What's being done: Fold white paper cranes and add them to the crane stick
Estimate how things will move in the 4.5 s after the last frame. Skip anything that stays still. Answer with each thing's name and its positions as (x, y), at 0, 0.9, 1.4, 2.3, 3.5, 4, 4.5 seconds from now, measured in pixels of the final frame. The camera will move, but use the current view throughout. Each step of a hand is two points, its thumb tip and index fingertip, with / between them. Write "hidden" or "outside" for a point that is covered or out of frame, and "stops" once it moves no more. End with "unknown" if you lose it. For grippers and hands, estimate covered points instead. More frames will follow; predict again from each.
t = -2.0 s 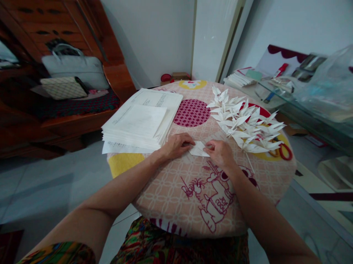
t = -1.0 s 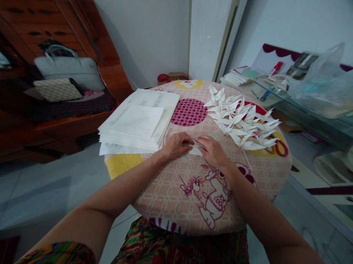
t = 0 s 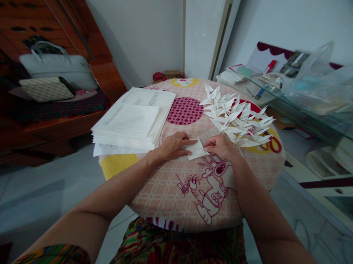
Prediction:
left hand: (191, 152)/(197, 142) (191, 152)/(197, 142) (195, 148)/(198, 143) (195, 150)/(198, 143) (202, 157)/(202, 145) stops
right hand: (205, 149)/(205, 149) (209, 149)/(207, 150) (211, 152)/(208, 151) (210, 149)/(208, 151) (212, 153)/(210, 153) stops

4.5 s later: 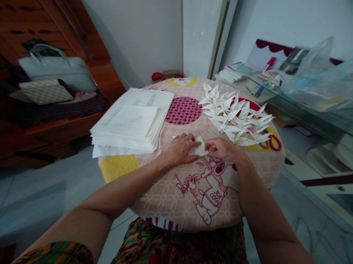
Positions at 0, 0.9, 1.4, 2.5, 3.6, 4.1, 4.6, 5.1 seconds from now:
partly folded white paper crane: (200, 147) (200, 147) (197, 147) (196, 147) (195, 147) (193, 146) (192, 146) (187, 146)
left hand: (199, 157)/(201, 144) (198, 147)/(200, 143) (188, 146)/(194, 142) (186, 147)/(194, 143) (184, 147)/(190, 143) (185, 147)/(191, 145) (187, 148)/(191, 147) (187, 138)/(188, 144)
right hand: (212, 154)/(208, 153) (211, 149)/(213, 153) (208, 147)/(207, 148) (205, 144)/(204, 146) (203, 146)/(202, 142) (198, 150)/(193, 151) (195, 150)/(190, 152) (193, 151)/(188, 150)

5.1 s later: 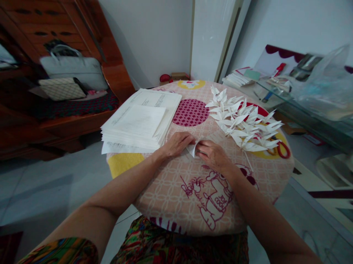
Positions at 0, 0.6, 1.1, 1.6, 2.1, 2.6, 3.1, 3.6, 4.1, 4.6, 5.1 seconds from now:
left hand: (193, 140)/(194, 146) (192, 141)/(193, 142) (191, 136)/(188, 142) (189, 139)/(193, 136) (189, 138)/(193, 136) (191, 137)/(194, 137) (189, 136)/(193, 136) (189, 136)/(193, 135) (195, 133)/(193, 136) (192, 135)/(194, 134) (188, 139)/(194, 138)
right hand: (198, 153)/(194, 152) (199, 150)/(197, 154) (194, 150)/(195, 157) (195, 154)/(196, 157) (193, 152)/(195, 155) (190, 152)/(192, 154) (201, 153)/(200, 154) (205, 152)/(207, 143) (204, 153)/(206, 153) (204, 153)/(201, 154) (204, 154)/(197, 151)

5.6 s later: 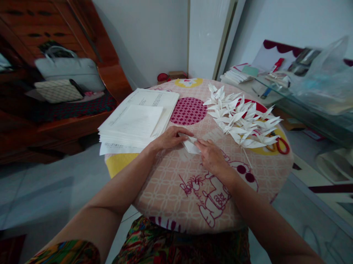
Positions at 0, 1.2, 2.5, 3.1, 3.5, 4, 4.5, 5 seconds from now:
left hand: (188, 138)/(194, 136) (185, 136)/(187, 136) (184, 136)/(184, 136) (186, 140)/(189, 135) (189, 146)/(195, 138) (188, 145)/(195, 138) (187, 144)/(196, 136) (188, 142)/(192, 131)
right hand: (202, 153)/(193, 146) (200, 153)/(188, 145) (200, 152)/(188, 145) (200, 154)/(194, 153) (203, 154)/(197, 154) (200, 156)/(189, 150) (197, 154)/(190, 151) (194, 152)/(190, 149)

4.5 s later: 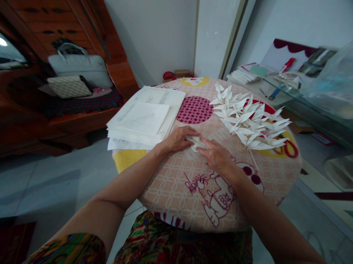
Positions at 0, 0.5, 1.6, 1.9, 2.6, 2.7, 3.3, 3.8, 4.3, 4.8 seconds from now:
partly folded white paper crane: (197, 144) (196, 142) (196, 142) (195, 142) (200, 145) (200, 145) (204, 148) (203, 147) (198, 146) (192, 142)
left hand: (192, 143)/(201, 135) (194, 141)/(198, 130) (194, 137)/(196, 129) (193, 136)/(196, 130) (191, 137)/(196, 132) (191, 137)/(196, 131) (198, 147)/(202, 147) (196, 150)/(202, 147) (196, 148)/(201, 147) (181, 134)/(187, 131)
right hand: (202, 153)/(195, 150) (200, 151)/(195, 148) (194, 149)/(195, 149) (196, 147)/(196, 149) (214, 147)/(207, 146) (212, 148)/(207, 147) (215, 154)/(209, 150) (215, 153)/(208, 152) (194, 157)/(196, 142) (188, 159)/(193, 142)

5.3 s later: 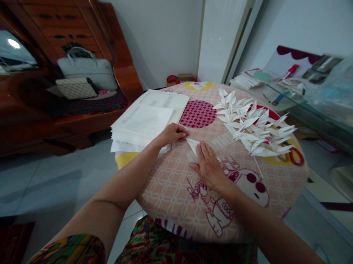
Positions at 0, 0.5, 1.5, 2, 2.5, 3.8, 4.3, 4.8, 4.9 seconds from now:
partly folded white paper crane: (194, 146) (194, 147) (194, 146) (193, 145) (192, 145) (191, 144) (197, 146) (201, 149) (201, 150)
left hand: (187, 136)/(189, 137) (190, 138)/(189, 140) (189, 138)/(189, 140) (186, 137)/(187, 139) (186, 139)/(188, 139) (187, 135)/(188, 136) (194, 145)/(201, 143) stops
right hand: (191, 163)/(196, 146) (190, 163)/(195, 145) (190, 162)/(196, 145) (189, 161)/(193, 144) (188, 160)/(193, 145) (186, 159)/(191, 143) (188, 160)/(196, 143) (199, 173)/(205, 155) (203, 177)/(207, 159)

